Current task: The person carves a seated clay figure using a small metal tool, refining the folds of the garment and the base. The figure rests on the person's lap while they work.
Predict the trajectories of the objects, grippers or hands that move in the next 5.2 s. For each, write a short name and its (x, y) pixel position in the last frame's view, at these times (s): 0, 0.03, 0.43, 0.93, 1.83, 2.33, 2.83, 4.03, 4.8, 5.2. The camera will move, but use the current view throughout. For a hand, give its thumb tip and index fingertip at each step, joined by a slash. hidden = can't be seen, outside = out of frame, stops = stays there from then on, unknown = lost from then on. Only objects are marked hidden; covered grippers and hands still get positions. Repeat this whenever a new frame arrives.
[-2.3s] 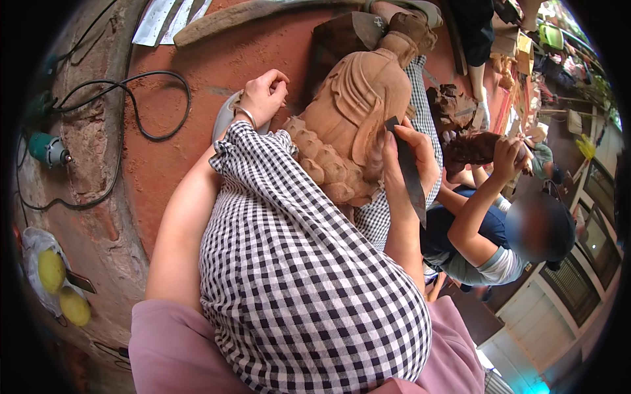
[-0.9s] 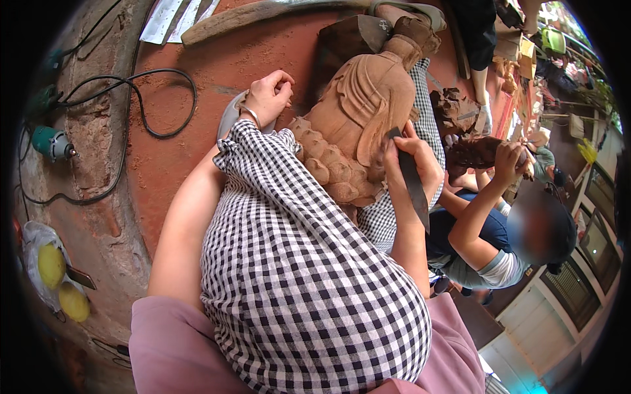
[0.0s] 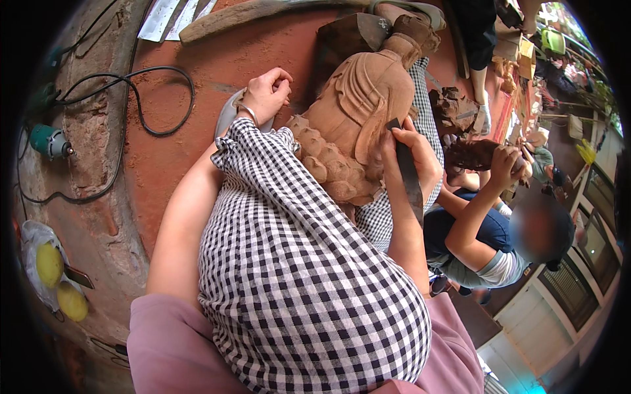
flat metal carving blade: (408, 172) (407, 174) (407, 179) (419, 183) (422, 184) (419, 176) (412, 163) (411, 143) (422, 145) (424, 145)
left hand: (287, 82)/(290, 81) (288, 82)/(290, 81) (288, 81)/(291, 81) (288, 81)/(290, 81) (320, 76)/(320, 94) (337, 79)/(343, 94) (316, 77)/(314, 87) (284, 88)/(290, 88) unknown
right hand: (390, 140)/(398, 138) (390, 141)/(398, 139) (392, 142)/(399, 141) (394, 144)/(399, 143) (403, 152)/(408, 150) (419, 150)/(420, 147) (401, 136)/(407, 131) (397, 107)/(406, 101) (403, 109)/(409, 108) (404, 111)/(408, 112)

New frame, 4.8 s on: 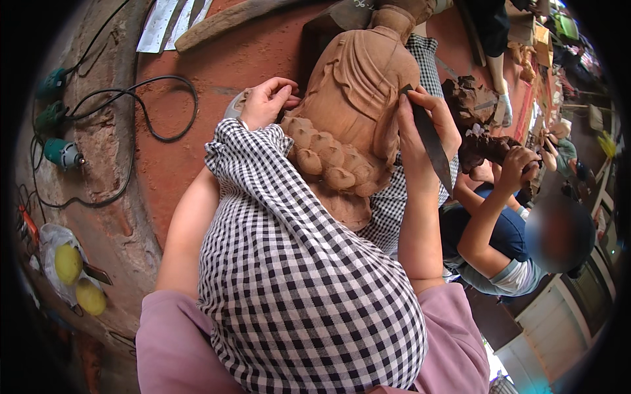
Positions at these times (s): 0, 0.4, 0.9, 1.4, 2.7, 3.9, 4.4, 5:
flat metal carving blade: (430, 139) (432, 139) (433, 155) (444, 145) (447, 122) (452, 138) (445, 156) (436, 155)
right hand: (406, 100)/(413, 98) (408, 102)/(413, 103) (407, 113)/(410, 111) (416, 108)/(419, 108) (417, 88)/(418, 88) (420, 97)/(422, 98) (419, 124)/(419, 125) (407, 121)/(410, 119)

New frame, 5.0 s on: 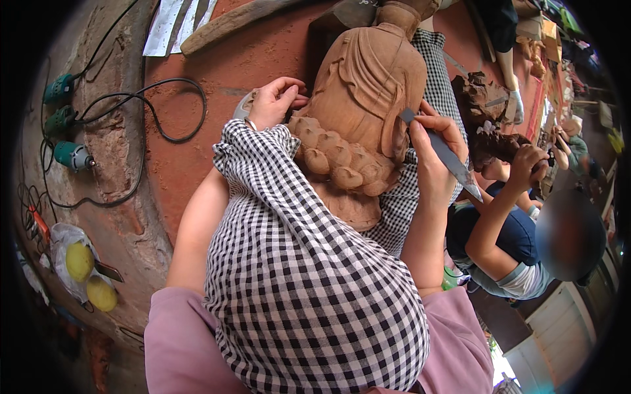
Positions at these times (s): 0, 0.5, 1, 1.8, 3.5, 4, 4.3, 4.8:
flat metal carving blade: (445, 154) (447, 129) (445, 114) (446, 76) (430, 69) (430, 103) (434, 103) (445, 89)
right hand: (414, 119)/(417, 118) (400, 120)/(409, 119) (406, 108)/(420, 90) (410, 90)/(420, 79) (401, 100)/(404, 75) (397, 122)/(403, 103) (403, 114)/(409, 103) (406, 106)/(407, 88)

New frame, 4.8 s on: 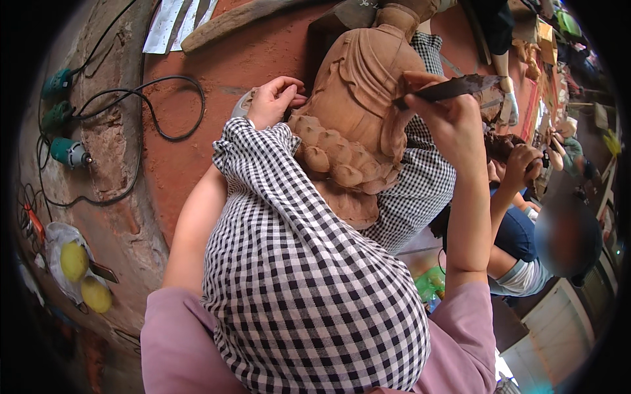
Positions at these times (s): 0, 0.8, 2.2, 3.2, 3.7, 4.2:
flat metal carving blade: (445, 90) (447, 148) (437, 94) (449, 114) (451, 131) (448, 130)
carved brown seated Buddha figure: (358, 111) (342, 109) (335, 118) stops
right hand: (406, 106)/(407, 89) (420, 137)/(420, 134) (398, 121)/(405, 112) (406, 134)/(414, 125) (415, 129)/(420, 127) (407, 126)/(415, 116)

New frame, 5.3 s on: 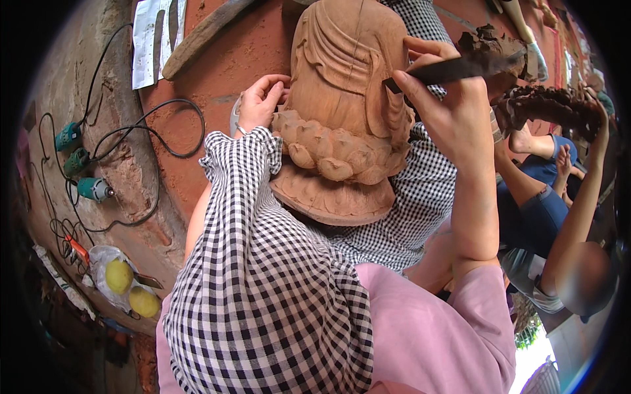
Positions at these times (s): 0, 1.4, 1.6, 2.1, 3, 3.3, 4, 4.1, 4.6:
flat metal carving blade: (449, 70) (443, 117) (441, 119) (444, 94) (448, 97) (443, 98) (445, 160) (444, 161) (437, 155)
carved brown seated Buddha figure: (341, 99) (322, 100) (318, 102) (323, 103) stops
left hand: (280, 83)/(286, 79) (260, 85)/(265, 80) stops
right hand: (398, 86)/(410, 79) (397, 122)/(408, 112) (396, 122)/(409, 108) (397, 101)/(405, 88) (403, 96)/(409, 87) (402, 97)/(407, 91) (411, 140)/(420, 133) (409, 138)/(415, 131) (402, 134)/(407, 126)

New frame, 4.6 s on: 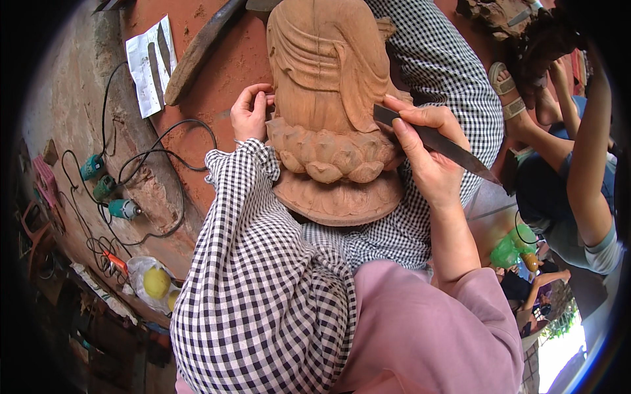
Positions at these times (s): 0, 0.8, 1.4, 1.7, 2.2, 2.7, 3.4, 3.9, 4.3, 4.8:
flat metal carving blade: (437, 142) (437, 142) (442, 144) (434, 146) (445, 145) (436, 135) (442, 94) (435, 95) (428, 68) (402, 53)
right hand: (394, 124)/(399, 114) (397, 124)/(404, 118) (399, 125)/(402, 123) (393, 129)/(395, 118) (404, 128)/(400, 114) (400, 124)/(396, 110) (405, 105)/(402, 98) (403, 121)/(400, 108) (407, 107)/(385, 93) (395, 112)/(384, 99)

